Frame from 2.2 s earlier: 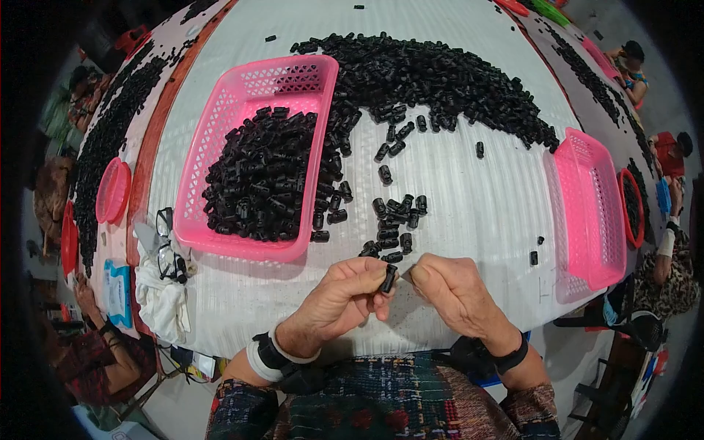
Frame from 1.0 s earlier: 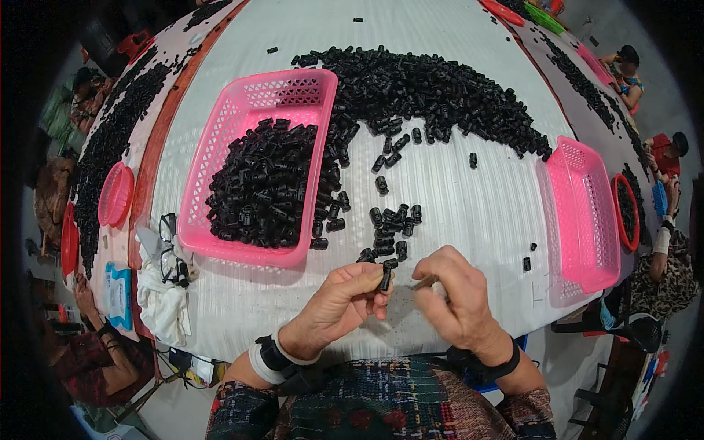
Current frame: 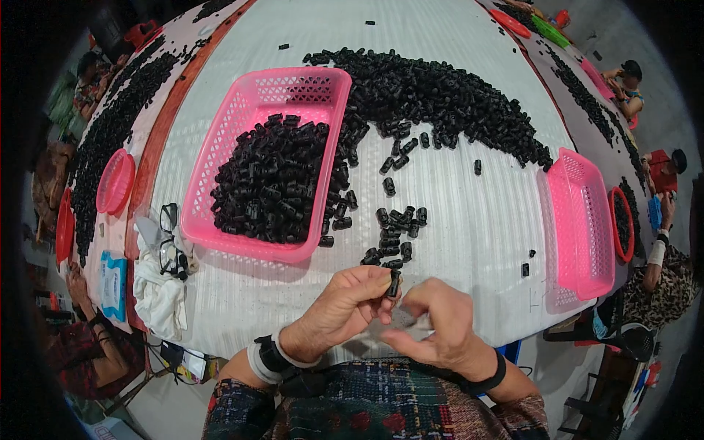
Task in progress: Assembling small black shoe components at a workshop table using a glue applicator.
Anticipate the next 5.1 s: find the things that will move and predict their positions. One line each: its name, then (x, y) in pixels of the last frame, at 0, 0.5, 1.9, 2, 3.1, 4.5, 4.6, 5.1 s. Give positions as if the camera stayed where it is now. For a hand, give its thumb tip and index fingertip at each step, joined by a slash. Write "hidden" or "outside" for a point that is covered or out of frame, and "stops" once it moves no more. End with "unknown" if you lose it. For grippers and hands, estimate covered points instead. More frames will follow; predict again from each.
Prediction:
small blade tool with wrapped handle: (419, 321) (399, 277) (443, 302) (451, 291) (437, 264) (444, 286) (445, 283) (436, 305)
small black plastic component: (394, 284) (393, 289) (391, 281) (390, 282) (350, 258) hidden hidden hidden
small black plastic component: (406, 251) (406, 251) (406, 251) (406, 251) (406, 251) (403, 297) (403, 290) (404, 261)
left hand: (382, 277)/(396, 279) (381, 282)/(396, 285) (380, 272)/(391, 279) (381, 275)/(392, 282) (336, 253)/(347, 245) (393, 306)/(412, 287) (396, 297)/(408, 279) (395, 255)/(412, 259)
right hand: (399, 316)/(404, 299) (405, 275)/(405, 276) (424, 296)/(429, 287) (420, 301)/(428, 283) (429, 266)/(436, 258) (412, 312)/(410, 285) (414, 308)/(409, 280) (408, 287)/(420, 251)

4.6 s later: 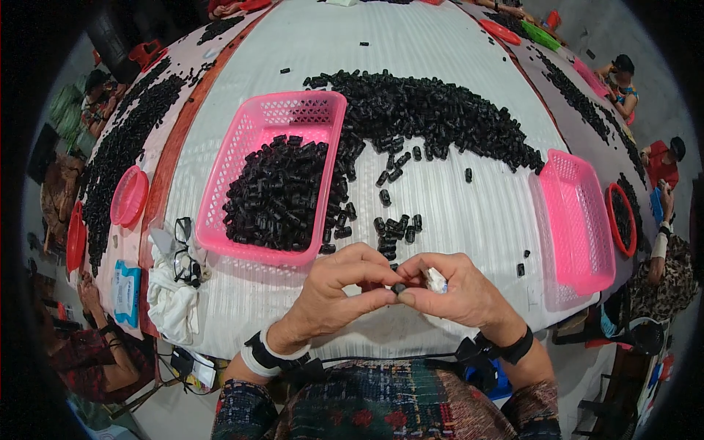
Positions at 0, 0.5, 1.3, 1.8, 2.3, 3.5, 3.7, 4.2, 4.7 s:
small blade tool with wrapped handle: (435, 280) (425, 300) (423, 311) (415, 320) (431, 295) (418, 322) (416, 324) (421, 301) (433, 292)
small black plastic component: (398, 290) (398, 263) (400, 269) (397, 273) stops
left hand: (389, 295)/(400, 278) (388, 257)/(404, 261) (387, 263)/(402, 266) (386, 268)/(399, 268) (387, 261)/(405, 265) (384, 269)/(399, 268) (384, 270)/(399, 270) (388, 266)/(397, 268) (386, 263)/(408, 270)
right hand: (406, 304)/(401, 280) (401, 286)/(407, 251) (412, 288)/(410, 257) (406, 297)/(403, 269) (400, 289)/(403, 253) (404, 301)/(405, 273) (401, 303)/(404, 277) (390, 295)/(403, 254) (397, 295)/(404, 257)

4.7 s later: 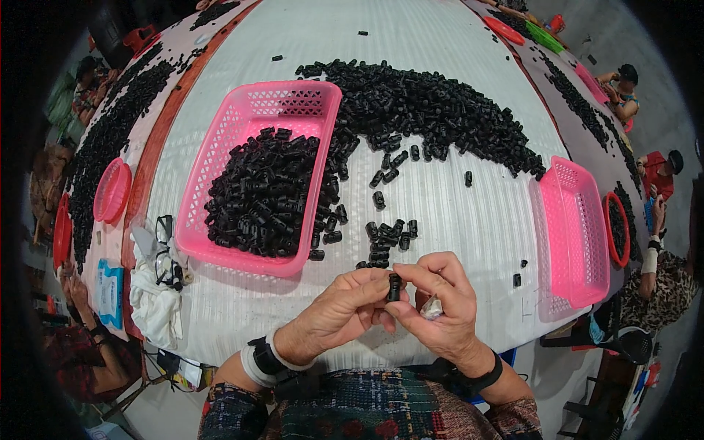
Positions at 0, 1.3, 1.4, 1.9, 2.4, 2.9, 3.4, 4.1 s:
small blade tool with wrapped handle: (430, 308) (410, 339) (410, 339) (425, 310) (402, 290) (399, 286) (411, 326) (427, 272)
small black plastic component: (394, 287) (392, 288) (393, 288) (394, 292) (396, 299) (394, 295) (396, 290) (265, 207)
left hand: (380, 275)/(404, 282) (380, 288)/(396, 286) (381, 288)/(397, 286) (383, 283)/(394, 293) (387, 289)/(397, 294) (385, 285)/(394, 289) (387, 276)/(402, 287) (249, 201)/(258, 201)
right hand: (391, 308)/(400, 270) (400, 314)/(399, 290) (399, 315)/(400, 292) (423, 294)/(420, 301) (409, 286)/(407, 296) (407, 288)/(410, 297) (400, 309)/(409, 279) (423, 275)/(427, 265)

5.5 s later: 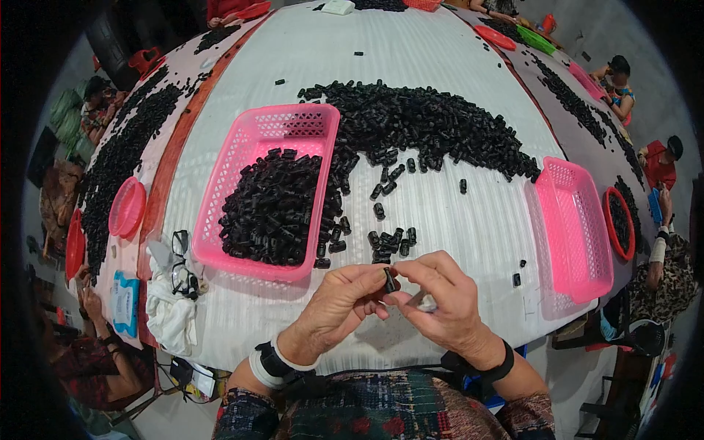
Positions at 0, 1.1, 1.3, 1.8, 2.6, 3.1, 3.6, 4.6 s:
small blade tool with wrapped handle: (422, 301) (411, 321) (409, 325) (405, 330) (394, 287) stops
small black plastic component: (391, 279) (390, 286) (390, 288) (389, 289) (390, 301) (389, 302) (388, 291) (388, 295)
left hand: (376, 271)/(393, 271) (375, 278)/(394, 280) (375, 278)/(394, 282) stops
right hand: (400, 294)/(401, 268) (393, 301)/(394, 281) (393, 304)/(396, 284) (395, 307)/(396, 291) (399, 283)/(400, 291) (396, 286)/(400, 290) (396, 292)/(400, 301) (396, 286)/(402, 295)

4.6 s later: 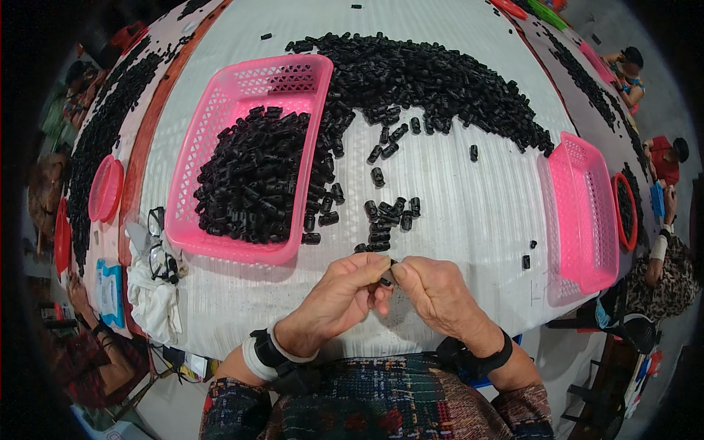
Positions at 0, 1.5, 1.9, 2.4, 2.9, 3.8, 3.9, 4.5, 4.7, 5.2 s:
small blade tool with wrapped handle: (392, 271) (406, 325) (404, 323) (408, 328) (401, 276) (396, 275) (394, 277) (403, 319) (401, 322) (419, 289)
right hand: (399, 269)/(404, 279) (397, 292)/(399, 284) (396, 289)/(398, 276) (397, 298)/(399, 284) (410, 269)/(408, 275) (401, 273)/(408, 279) (401, 277)/(407, 282) (400, 295)/(402, 269) (404, 296)/(403, 274) (398, 295)/(410, 256)

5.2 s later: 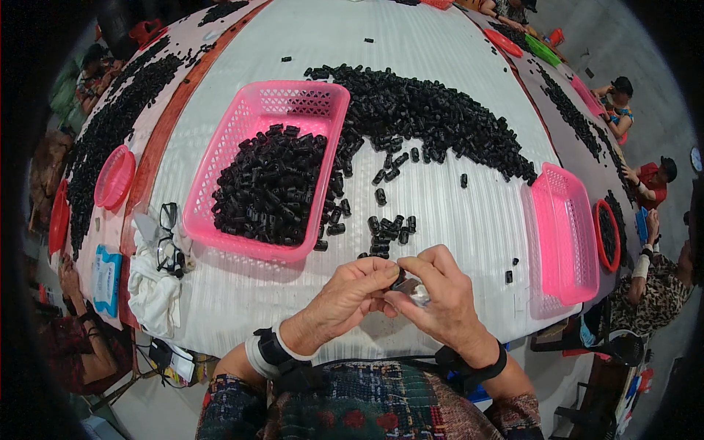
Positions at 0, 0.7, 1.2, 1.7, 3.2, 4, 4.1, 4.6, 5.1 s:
small blade tool with wrapped handle: (416, 290) (429, 293) (413, 307) (412, 311) (412, 275) (431, 309) stops
small black plastic component: (397, 277) (397, 278) (394, 271) (396, 275) (320, 123) stops
small black plastic component: hidden hidden hidden hidden (396, 257) (412, 263) (410, 264) (408, 265) (408, 271)
left hand: (389, 266)/(401, 270) (387, 270)/(398, 275) (385, 262)/(400, 265) (389, 270)/(401, 271) (395, 259)/(400, 252) (401, 259)/(419, 256) (401, 259)/(418, 255) (398, 261)/(414, 261) (399, 263)/(414, 266)
right hand: (397, 296)/(409, 260) (391, 297)/(399, 257) (402, 292)/(403, 260) (403, 286)/(406, 274) (398, 281)/(413, 257) (413, 283)/(426, 257) (412, 284)/(423, 258) (405, 284)/(418, 266) (402, 293)/(420, 271)

